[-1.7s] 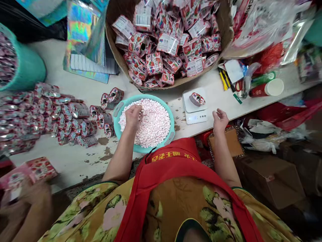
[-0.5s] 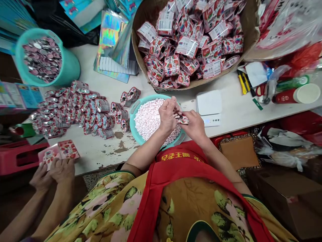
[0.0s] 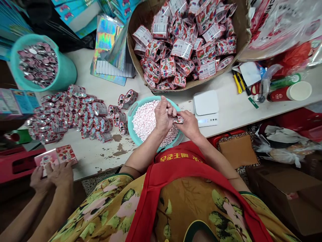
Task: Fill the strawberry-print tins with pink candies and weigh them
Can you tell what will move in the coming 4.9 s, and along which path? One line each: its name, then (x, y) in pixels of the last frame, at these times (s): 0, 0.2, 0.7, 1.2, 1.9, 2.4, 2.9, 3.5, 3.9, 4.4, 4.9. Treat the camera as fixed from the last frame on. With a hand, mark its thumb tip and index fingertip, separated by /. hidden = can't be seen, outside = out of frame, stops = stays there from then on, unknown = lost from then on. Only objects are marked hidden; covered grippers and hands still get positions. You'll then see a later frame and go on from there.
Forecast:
strawberry-print tin: (178, 120) (178, 118) (187, 112) (207, 101) stops
strawberry-print tin: hidden hidden hidden hidden (229, 84) (197, 122) (171, 123) (167, 120) (170, 116) (171, 119) (181, 123)
left hand: (160, 92)/(168, 107) (161, 92)/(169, 108) (154, 94)/(155, 107) (170, 117)/(163, 114) (162, 114)/(158, 118) (144, 108)/(147, 113) (140, 105)/(146, 115) (147, 101)/(151, 112) (152, 96)/(156, 109) (148, 96)/(159, 112) (147, 97)/(151, 105)
right hand: (175, 123)/(173, 114) (175, 122)/(174, 114) (184, 115)/(187, 108) (209, 65)/(222, 51) (225, 84)/(230, 78) (192, 130)/(197, 119) (161, 132)/(162, 120) (160, 127)/(159, 118) (162, 124)/(162, 115) (164, 128)/(163, 118) (177, 131)/(178, 120)

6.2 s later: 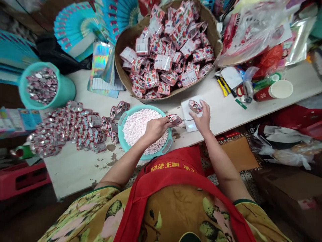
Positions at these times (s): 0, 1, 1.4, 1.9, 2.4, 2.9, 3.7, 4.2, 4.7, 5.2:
strawberry-print tin: (195, 106) (174, 138) (184, 142) (198, 138) (203, 122) (192, 103) (192, 103) (195, 109) (187, 133) (191, 128)
strawberry-print tin: (174, 120) (195, 106) (195, 106) (195, 106) (191, 99) (119, 106) (124, 110) stops
left hand: (172, 124)/(171, 126) (175, 125)/(176, 126) (172, 120)/(172, 124) (197, 108)/(194, 108) (185, 102)/(184, 103) (118, 109)/(118, 111) (177, 106)/(176, 109) (194, 112)/(194, 113) (192, 114)/(189, 125) (187, 124)/(187, 126)
right hand: (187, 113)/(195, 101) (173, 146)/(178, 137) (181, 149)/(187, 140) (193, 142)/(199, 137) (197, 124)/(204, 119) (198, 109)/(207, 104) (210, 119)/(213, 118) (199, 119)/(207, 112) (185, 138)/(188, 133) (187, 134)/(193, 126)

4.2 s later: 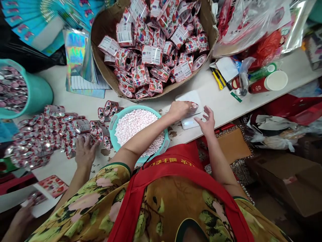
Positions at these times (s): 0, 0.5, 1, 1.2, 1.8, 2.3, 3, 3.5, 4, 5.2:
strawberry-print tin: (191, 108) (185, 134) (189, 129) (180, 128) (111, 156) stops
strawberry-print tin: hidden hidden hidden hidden hidden (135, 76) (157, 126) (139, 138) (146, 136) (158, 135)
left hand: (190, 110)/(189, 111) (188, 114)/(185, 126) (183, 126)/(184, 127) (175, 133)/(176, 130) (113, 158)/(113, 158) (132, 133)/(128, 128) (137, 122)/(138, 122) (118, 128)/(123, 130) (126, 123)/(130, 127) (149, 118)/(149, 121)
right hand: (195, 118)/(202, 109) (182, 139)/(185, 133) (184, 135)/(189, 125) (176, 135)/(181, 121) (160, 108)/(163, 98) (140, 80)/(137, 67) (152, 130)/(157, 119) (141, 141)/(139, 135) (145, 138)/(144, 132) (154, 137)/(155, 131)

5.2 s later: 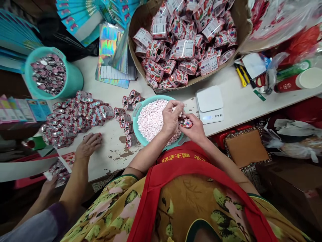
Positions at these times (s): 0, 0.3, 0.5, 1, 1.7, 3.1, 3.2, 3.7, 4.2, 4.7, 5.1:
strawberry-print tin: (186, 123) (187, 122) (188, 121) (195, 112) hidden (211, 96) stops
strawberry-print tin: hidden hidden hidden hidden hidden (193, 116) (190, 121) (172, 121) (167, 120) (170, 119) (171, 120)
left hand: (187, 102)/(181, 107) (191, 99)/(184, 106) (189, 93)/(184, 103) (173, 89)/(173, 99) (164, 111)/(162, 110) (155, 104)/(156, 110) (155, 103)/(157, 110) (153, 101)/(155, 109) (155, 101)/(158, 112) (160, 99)/(161, 110) (161, 99)/(163, 109)
right hand: (180, 126)/(181, 119) (182, 124)/(184, 118) (183, 124)/(184, 116) (192, 113)/(195, 105) (177, 83)/(176, 74) (193, 121)/(195, 111) (190, 128)/(191, 116) (169, 126)/(168, 118) (166, 124)/(166, 117) stops

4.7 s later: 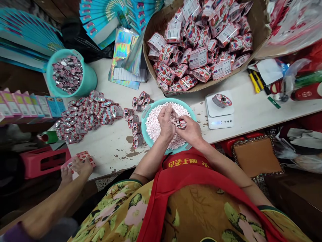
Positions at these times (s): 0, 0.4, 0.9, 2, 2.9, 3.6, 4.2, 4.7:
strawberry-print tin: (222, 101) (222, 101) (222, 101) (222, 101) (220, 102) (205, 104) (211, 132) (210, 133)
strawberry-print tin: (180, 124) (181, 124) (189, 127) (231, 133) (239, 138) (223, 102) stops
left hand: (172, 103)/(172, 114) (173, 103)/(174, 113) (172, 111)/(171, 113) (221, 101)/(225, 103) (216, 101)/(218, 99) (206, 107)/(201, 106) (206, 109)/(213, 118) (208, 119)/(211, 119)
right hand: (176, 127)/(176, 121) (176, 127)/(177, 121) (185, 131)/(188, 124) (230, 132)/(234, 129) (236, 137)/(241, 134) (223, 106)/(230, 99) (209, 137)/(213, 131) (208, 140)/(211, 131)

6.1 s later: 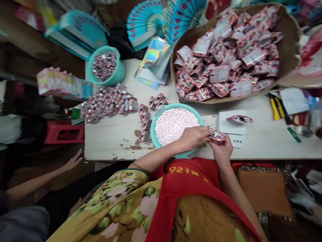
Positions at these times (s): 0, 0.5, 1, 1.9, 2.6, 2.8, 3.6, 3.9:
strawberry-print tin: (215, 136) (140, 90) (145, 100) stops
left hand: (209, 138)/(209, 136) (143, 93)/(143, 94) (159, 103)/(159, 106) (242, 120)/(244, 123) (180, 126)/(181, 125) (177, 125)/(176, 122) (237, 120)/(241, 120) (237, 119)/(240, 120)
right hand: (205, 139)/(215, 134) (214, 129)/(218, 127) (259, 87)/(265, 83) (247, 144)/(247, 143) (244, 149)/(245, 148) (247, 150)/(247, 149) (261, 160)/(259, 160) (258, 157)/(255, 157)

